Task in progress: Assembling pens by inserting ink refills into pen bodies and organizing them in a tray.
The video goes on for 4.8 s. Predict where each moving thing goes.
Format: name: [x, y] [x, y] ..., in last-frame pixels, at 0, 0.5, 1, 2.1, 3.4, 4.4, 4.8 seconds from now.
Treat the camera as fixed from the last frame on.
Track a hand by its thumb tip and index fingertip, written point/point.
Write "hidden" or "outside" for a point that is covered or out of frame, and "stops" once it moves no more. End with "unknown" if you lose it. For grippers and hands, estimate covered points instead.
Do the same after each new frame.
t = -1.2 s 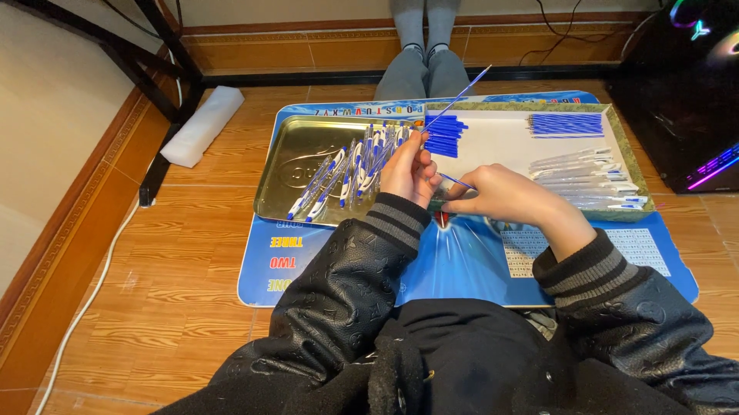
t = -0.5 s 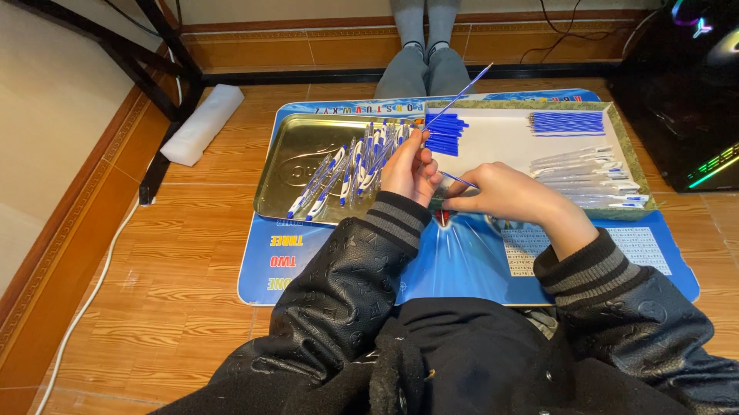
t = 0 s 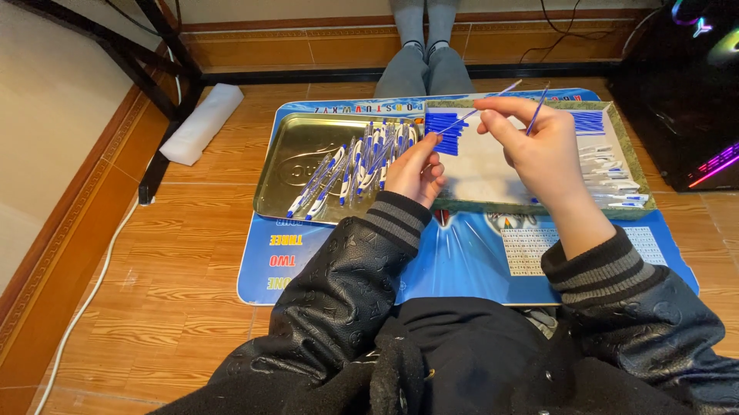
blue ink refill: [476, 111] [485, 108] [562, 112] hidden hidden hidden hidden
blue ink refill: [535, 116] [564, 99] hidden [566, 135] hidden [575, 130] [591, 126]
bunch of blue and white pens: [367, 161] [367, 161] [367, 161] [367, 161] [385, 155] stops
left hand: [430, 134]/[438, 138] [443, 140]/[450, 140] [434, 140]/[448, 142] [432, 139]/[447, 143] [371, 134]/[351, 117] [347, 148]/[338, 143] [339, 156]/[326, 143]
right hand: [488, 116]/[482, 101] [511, 91]/[508, 80] [561, 118]/[566, 107] [557, 141]/[572, 145] [550, 129]/[555, 147] [565, 134]/[578, 157] [582, 112]/[563, 126]

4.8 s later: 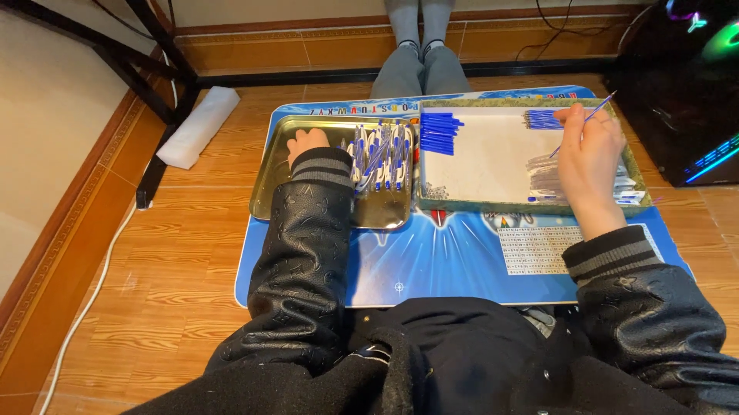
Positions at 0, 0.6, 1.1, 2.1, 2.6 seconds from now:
blue ink refill: [583, 123] [581, 126] [579, 123] [604, 117] [564, 133]
clear pen body with white and blue grip: hidden hidden hidden [537, 129] [500, 183]
left hand: [334, 158]/[321, 145] [316, 150]/[311, 144] [321, 147]/[316, 144] [473, 150]/[469, 146] [497, 169]/[512, 168]
right hand: [574, 109]/[556, 124] [573, 111]/[553, 126] [570, 107]/[550, 125] [602, 109]/[551, 106] [538, 130]/[515, 137]

